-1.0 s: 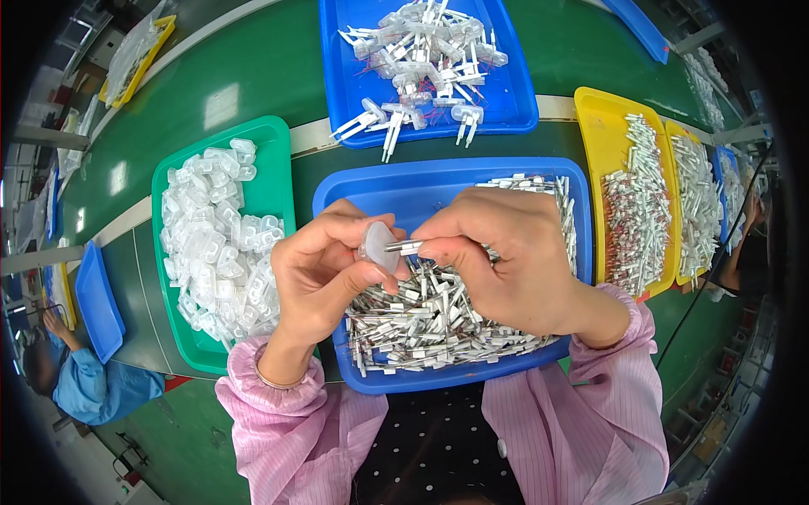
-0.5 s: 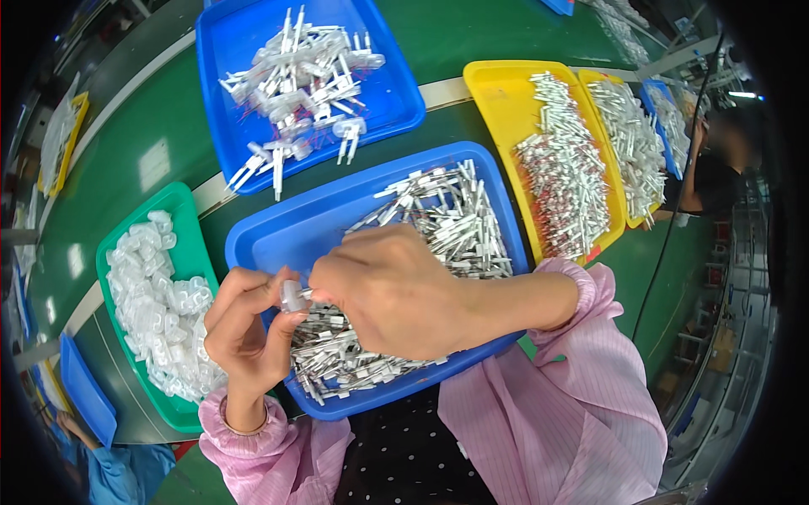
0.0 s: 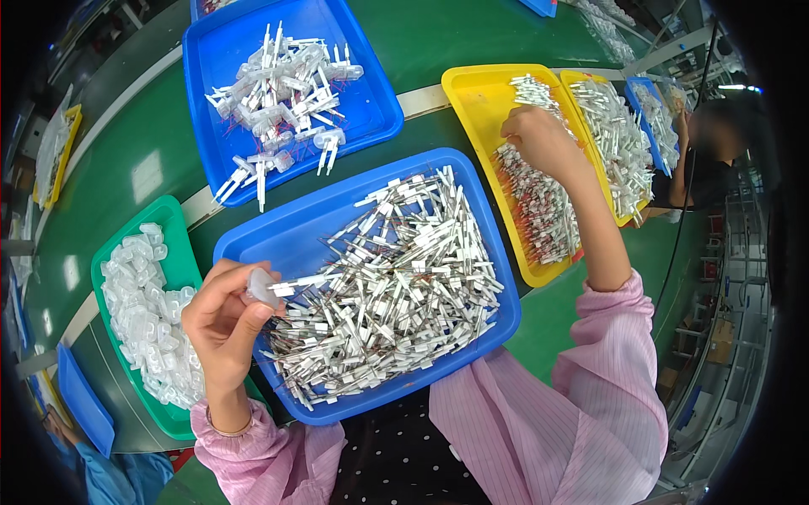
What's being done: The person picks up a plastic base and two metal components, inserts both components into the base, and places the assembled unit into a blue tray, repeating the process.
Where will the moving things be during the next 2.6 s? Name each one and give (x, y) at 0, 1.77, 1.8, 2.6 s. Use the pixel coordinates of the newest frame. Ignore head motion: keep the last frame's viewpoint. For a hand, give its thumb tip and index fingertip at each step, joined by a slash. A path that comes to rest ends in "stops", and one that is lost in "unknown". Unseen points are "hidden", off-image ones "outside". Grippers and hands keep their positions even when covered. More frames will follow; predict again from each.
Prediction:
long white-sleeved pin with red wire: hidden (287, 292) (295, 293) (305, 280)
right hand: (517, 133)/(513, 132) (329, 293)/(309, 284) (329, 294)/(304, 288) (291, 292)/(283, 284)

